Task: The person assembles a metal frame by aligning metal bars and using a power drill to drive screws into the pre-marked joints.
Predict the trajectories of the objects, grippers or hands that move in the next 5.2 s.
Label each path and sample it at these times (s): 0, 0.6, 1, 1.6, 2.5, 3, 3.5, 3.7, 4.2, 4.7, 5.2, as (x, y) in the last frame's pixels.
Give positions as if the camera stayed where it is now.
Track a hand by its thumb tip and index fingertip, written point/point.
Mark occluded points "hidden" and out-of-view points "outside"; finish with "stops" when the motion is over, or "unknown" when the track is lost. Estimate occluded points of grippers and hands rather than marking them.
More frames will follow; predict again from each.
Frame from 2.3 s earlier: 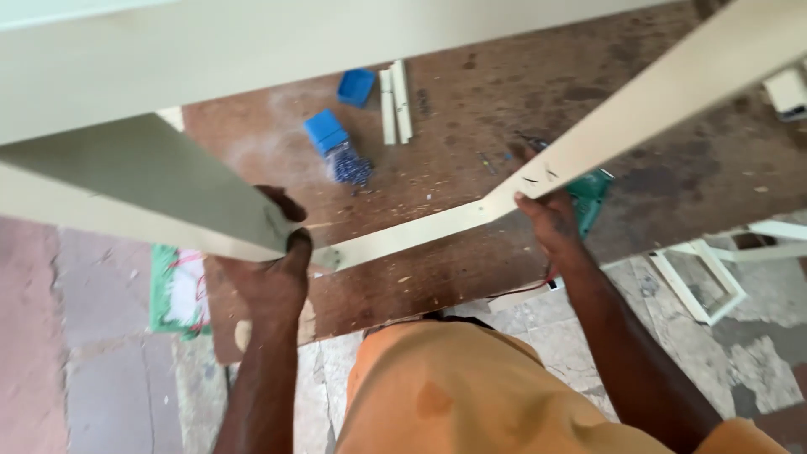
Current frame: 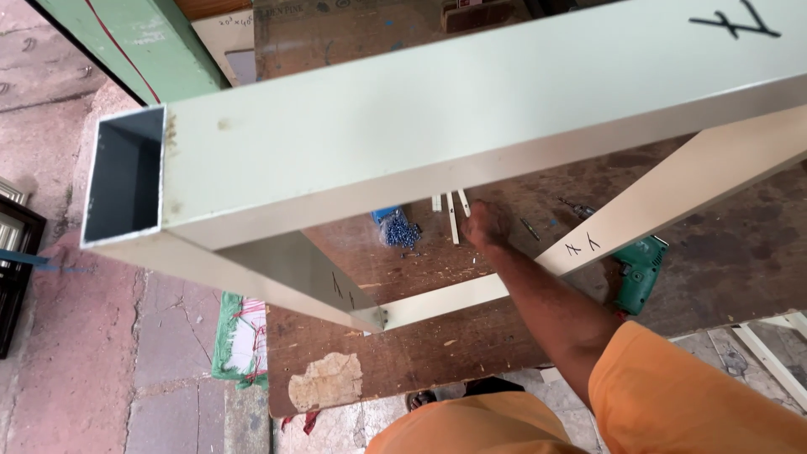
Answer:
short cream angle strip: (463, 202) (430, 279) (423, 287) (420, 286) (416, 300) (443, 291) (444, 287) (448, 285) hidden hidden hidden
short cream angle strip: (465, 202) (429, 276) (416, 280) (458, 277) stops
right hand: (465, 226)/(475, 229) (462, 276)/(460, 256) (444, 273)/(444, 263) (442, 263)/(439, 255) (443, 298)/(438, 288) (450, 294)/(446, 281) (465, 286)/(462, 279) (464, 287)/(461, 279) (418, 255)/(416, 247) (500, 323)/(497, 316) (602, 231)/(606, 227)

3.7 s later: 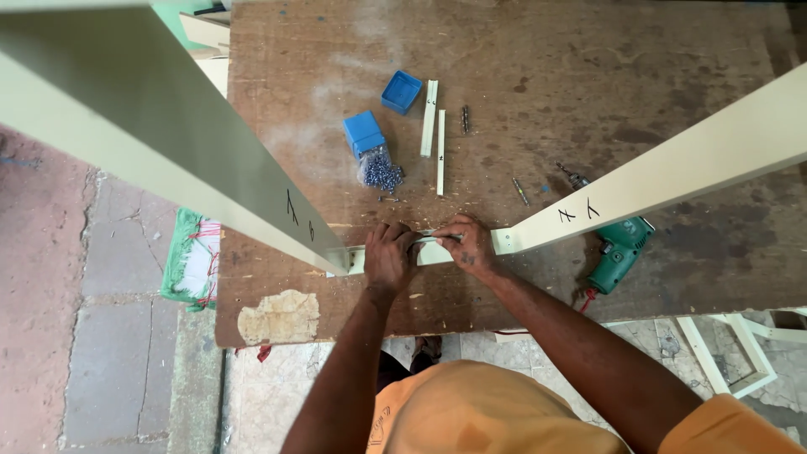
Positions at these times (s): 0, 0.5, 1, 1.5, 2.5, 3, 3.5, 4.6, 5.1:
green power drill: (622, 246) (622, 246) (622, 246) (622, 246) (622, 246) (632, 236) (629, 226) (522, 257) (460, 233)
small blue screw: hidden (391, 203) hidden hidden hidden hidden hidden (423, 231) (428, 233)
right hand: (438, 242)/(436, 233) (395, 203)/(394, 194) (469, 283)/(468, 276) (587, 204)/(592, 200) (558, 176)/(566, 148) (601, 255)/(648, 233) (607, 256)/(653, 231) (535, 283)/(549, 223) (488, 254)/(497, 198)

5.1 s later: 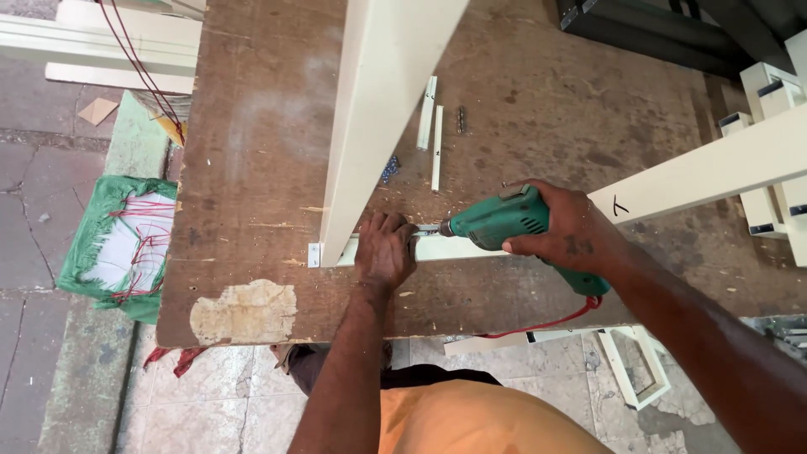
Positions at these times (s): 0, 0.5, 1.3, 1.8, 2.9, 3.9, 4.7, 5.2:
green power drill: (507, 222) (496, 211) (465, 209) (459, 217) (572, 319) (564, 324) (570, 317) (555, 316)
short cream angle strip: (422, 233) (422, 231) (422, 234) hidden (398, 237) (387, 233) stops
small blue screw: (416, 232) (418, 230) hidden hidden (432, 237) stops
left hand: (414, 236)/(415, 229) (414, 234)/(413, 228) (413, 234)/(415, 227) (410, 235)/(412, 229) (381, 261)/(381, 235) (390, 191)/(387, 189) (409, 255)/(418, 256) (403, 263)/(412, 263)
right hand: (508, 252)/(514, 198) (502, 244)/(501, 191) (494, 238)/(460, 190) (494, 247)/(463, 196) (568, 356)/(563, 294) (576, 360)/(556, 297) (569, 354)/(572, 286) (556, 346)/(556, 282)

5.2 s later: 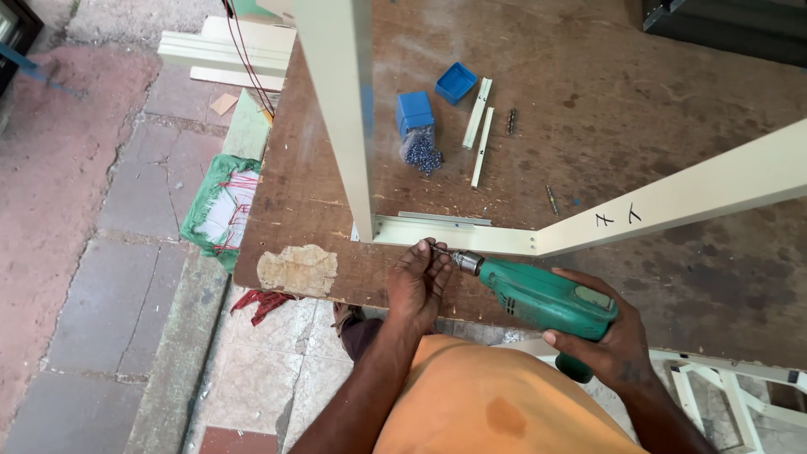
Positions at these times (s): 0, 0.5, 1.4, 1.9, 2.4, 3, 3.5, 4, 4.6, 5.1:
green power drill: (549, 303) (489, 218) (456, 207) (423, 198) (419, 210) (433, 193) (614, 306) (626, 309) (626, 306) (622, 299)
short cream angle strip: (444, 218) (444, 218) (444, 218) (444, 218) (444, 218) (444, 218) (444, 218) (444, 218) (444, 218) (465, 222)
small blue screw: (431, 245) hidden hidden hidden hidden hidden hidden (421, 219) stops
left hand: (422, 244)/(431, 245) (380, 226)/(372, 195) (378, 222)/(371, 212) (378, 227)/(374, 216) (374, 227)/(368, 213) (373, 221)/(374, 209) (394, 228)/(393, 215) (394, 234)/(369, 198) (384, 216)/(349, 190) (467, 203)/(468, 200)
right hand: (548, 334)/(559, 274) (492, 252)/(497, 197) (461, 237)/(460, 187) (439, 219)/(416, 165) (445, 219)/(427, 181) (457, 225)/(433, 177) (606, 342)/(618, 286) (620, 339)/(630, 291) (617, 336)/(628, 288) (620, 331)/(629, 287)

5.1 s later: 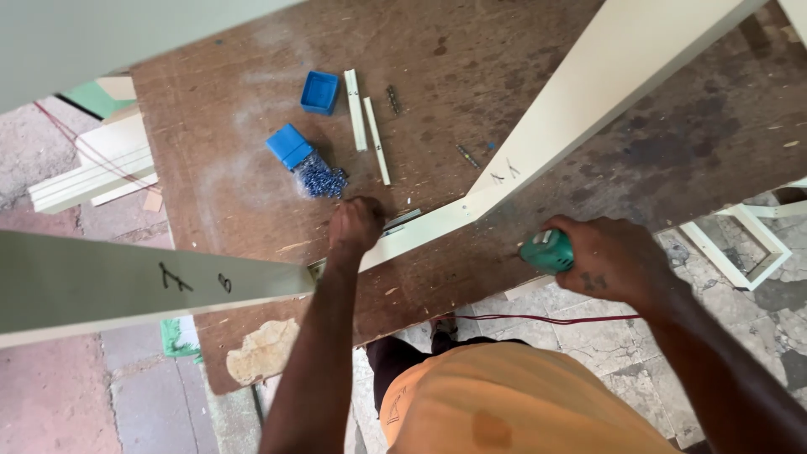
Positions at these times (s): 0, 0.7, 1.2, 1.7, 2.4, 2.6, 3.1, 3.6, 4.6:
green power drill: (547, 251) (541, 255) (542, 252) (543, 251) (546, 254) (544, 256) (548, 259) (554, 282) (569, 275)
short cream angle strip: (395, 222) (410, 206) (448, 227) (450, 225) (426, 234) (426, 234) (426, 234) (426, 234) (419, 239)
small blue screw: hidden hidden hidden hidden hidden hidden (331, 201) (393, 248) (424, 217)
left hand: (377, 211)/(377, 208) (400, 214)/(395, 210) (446, 238)/(434, 236) (438, 235)/(435, 230) (370, 197)/(368, 195) (340, 201)/(333, 201) (337, 200)/(336, 199) (378, 247)/(390, 246) (412, 245)/(408, 237)
right hand: (557, 286)/(550, 234) (562, 283)/(541, 237) (565, 282)/(543, 234) (564, 284)/(544, 237) (565, 285)/(546, 237) (564, 286)/(545, 236) (567, 289)/(550, 240) (559, 317)/(560, 252) (571, 314)/(584, 246)

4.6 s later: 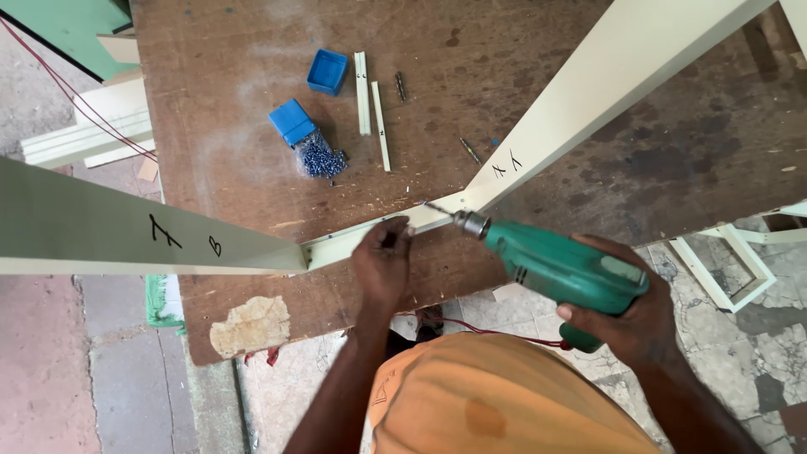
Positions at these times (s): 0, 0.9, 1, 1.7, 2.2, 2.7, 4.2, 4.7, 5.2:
green power drill: (565, 271) (581, 245) (580, 243) (490, 216) (486, 214) (484, 213) (442, 204) stops
small blue screw: (426, 203) (463, 194) (461, 194) (428, 220) (426, 221) (425, 220) (409, 223) (403, 222) (405, 230)
right hand: (563, 310)/(583, 244) (575, 283)/(597, 221) (572, 281)/(593, 219) (492, 251)/(497, 194) (487, 249)/(493, 193) (486, 246)/(490, 191) (465, 233)/(437, 181) (465, 228)/(435, 181) (462, 237)/(437, 185)

